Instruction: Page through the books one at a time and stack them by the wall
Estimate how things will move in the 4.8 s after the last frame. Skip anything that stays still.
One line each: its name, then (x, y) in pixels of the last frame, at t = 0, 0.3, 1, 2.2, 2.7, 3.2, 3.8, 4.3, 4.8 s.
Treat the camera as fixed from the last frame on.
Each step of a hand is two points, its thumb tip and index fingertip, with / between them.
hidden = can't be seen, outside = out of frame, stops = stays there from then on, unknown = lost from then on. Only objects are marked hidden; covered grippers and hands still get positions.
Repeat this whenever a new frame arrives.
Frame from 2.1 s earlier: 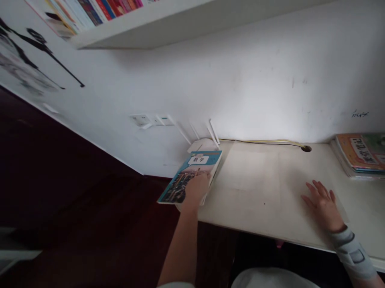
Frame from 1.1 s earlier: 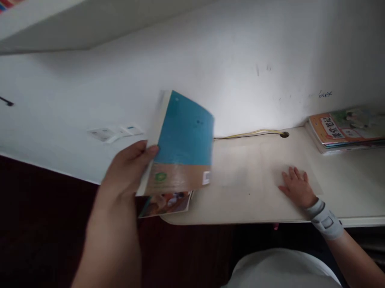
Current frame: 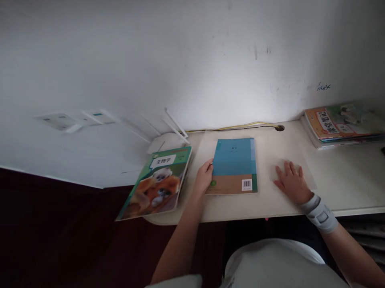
blue math textbook: (233, 166) (233, 166) (243, 164) (245, 165) (245, 164) (250, 166) stops
clear plastic book cover: (260, 162) (260, 162) (260, 162) (255, 165) (256, 165) (257, 165) (259, 165) (257, 165) (252, 165)
left hand: (212, 166)/(215, 160) (215, 165)/(217, 158) (277, 180)/(281, 171) (291, 185)/(293, 178) (292, 185)/(292, 180) (272, 138)/(271, 134) (270, 134)/(272, 130) (250, 139)/(252, 133) (212, 167)/(208, 156)

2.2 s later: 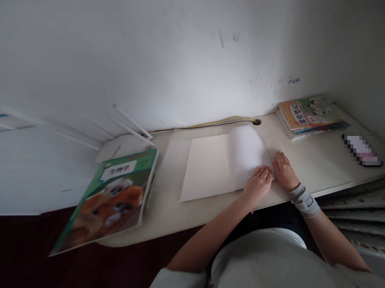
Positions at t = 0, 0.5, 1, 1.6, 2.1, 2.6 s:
blue math textbook: (221, 164) (222, 163) (229, 165) stops
clear plastic book cover: (230, 164) (232, 164) (236, 161) (238, 160) (234, 161) (221, 163)
left hand: (269, 179)/(271, 172) (270, 179)/(270, 174) (249, 133)/(248, 130) (247, 129)/(249, 126) (225, 136)/(227, 130) (185, 171)/(179, 158)
right hand: (275, 162)/(274, 154) (269, 168)/(266, 160) (268, 169)/(264, 161) (266, 169)/(265, 160) (267, 170)/(266, 161) (253, 172)/(251, 158)

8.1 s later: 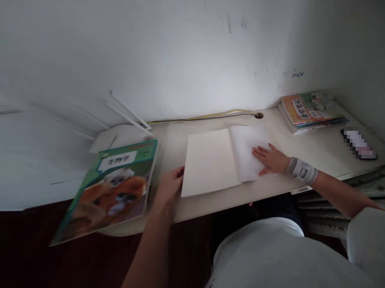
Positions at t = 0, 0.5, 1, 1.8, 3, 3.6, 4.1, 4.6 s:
blue math textbook: (227, 158) (226, 160) (232, 165) (234, 168) (232, 164) (233, 162) stops
clear plastic book cover: (229, 158) (228, 160) (231, 165) (234, 167) (231, 163) stops
left hand: (195, 173)/(196, 168) (196, 175)/(198, 168) (196, 173)/(196, 169) (191, 161)/(191, 165) (193, 165)/(188, 158) (201, 160)/(199, 162) (198, 163)/(197, 163) (208, 162)/(209, 160)
right hand: (260, 174)/(254, 154) (254, 172)/(251, 164) (259, 171)/(253, 163) (240, 127)/(240, 126) (246, 170)/(240, 150) (249, 167)/(244, 149) (279, 133)/(277, 131) (260, 137)/(250, 139)

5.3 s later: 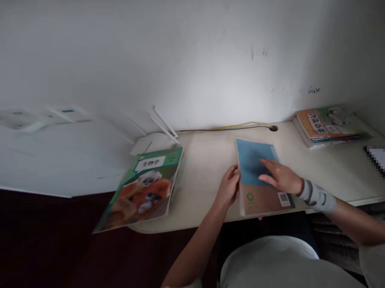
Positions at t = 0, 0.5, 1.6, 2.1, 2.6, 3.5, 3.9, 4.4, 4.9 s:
blue math textbook: (262, 178) (308, 161) (309, 173) (292, 172) (292, 172) (296, 172) (295, 172) (298, 173) (288, 174)
clear plastic book cover: (262, 178) (292, 169) (282, 176) (269, 175) (267, 175) (271, 174) (271, 172) (272, 174) (271, 178)
left hand: (244, 168)/(246, 165) (311, 186)/(312, 176) (256, 172)/(255, 176) (280, 185)/(275, 174) (272, 194)/(262, 175) (290, 205)/(282, 183) unknown

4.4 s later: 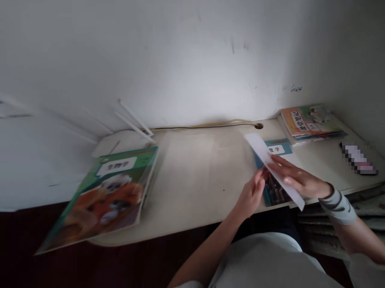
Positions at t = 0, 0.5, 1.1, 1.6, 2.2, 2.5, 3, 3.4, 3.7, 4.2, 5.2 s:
blue math textbook: (280, 172) (272, 174) (271, 176) (267, 177) (269, 172) (269, 173) (267, 173) (269, 175) (269, 174) (269, 173) (265, 175)
left hand: (263, 182)/(266, 170) (233, 182)/(225, 169) (225, 178)/(225, 168) (229, 181)/(232, 172) (232, 186)/(229, 170) (228, 183)/(230, 171) (229, 183)/(230, 171) (251, 206)/(248, 191) (249, 208)/(250, 207) (255, 209)/(258, 204) (258, 209)/(258, 208)
right hand: (282, 181)/(269, 166) (242, 179)/(239, 164) (240, 183)/(236, 171) (258, 220)/(243, 201) (250, 205)/(243, 202) (251, 205)/(243, 201) (246, 216)/(235, 205) (245, 140)/(246, 138) (241, 144)/(243, 145) (248, 139)/(250, 140) (248, 146)/(247, 145)

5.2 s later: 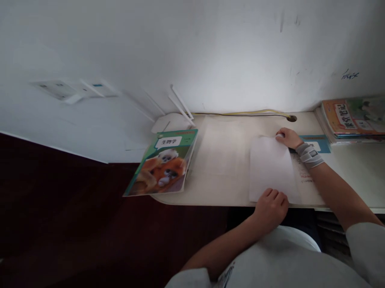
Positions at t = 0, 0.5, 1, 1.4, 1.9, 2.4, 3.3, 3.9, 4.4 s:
blue math textbook: (295, 170) (293, 170) (292, 172) (290, 171) (310, 169) (331, 167) (322, 170) (290, 171) (289, 171)
clear plastic book cover: (283, 170) (282, 170) (283, 171) (282, 170) (296, 167) (330, 165) (310, 169) (276, 171) (275, 172)
left hand: (285, 202)/(285, 201) (282, 202)/(282, 204) (282, 203)/(282, 202) (276, 202)/(278, 202) (312, 200)/(314, 198) (343, 213)/(370, 197) (279, 115)/(286, 115) (246, 138)/(247, 138) (244, 135)/(244, 137)
right hand: (278, 138)/(277, 137) (275, 138)/(274, 138) (269, 137)/(270, 137) (260, 142)/(263, 132) (310, 203)/(305, 170) (336, 202)/(352, 180) (324, 157)/(316, 149) (272, 134)/(273, 137) (271, 135)/(271, 137)

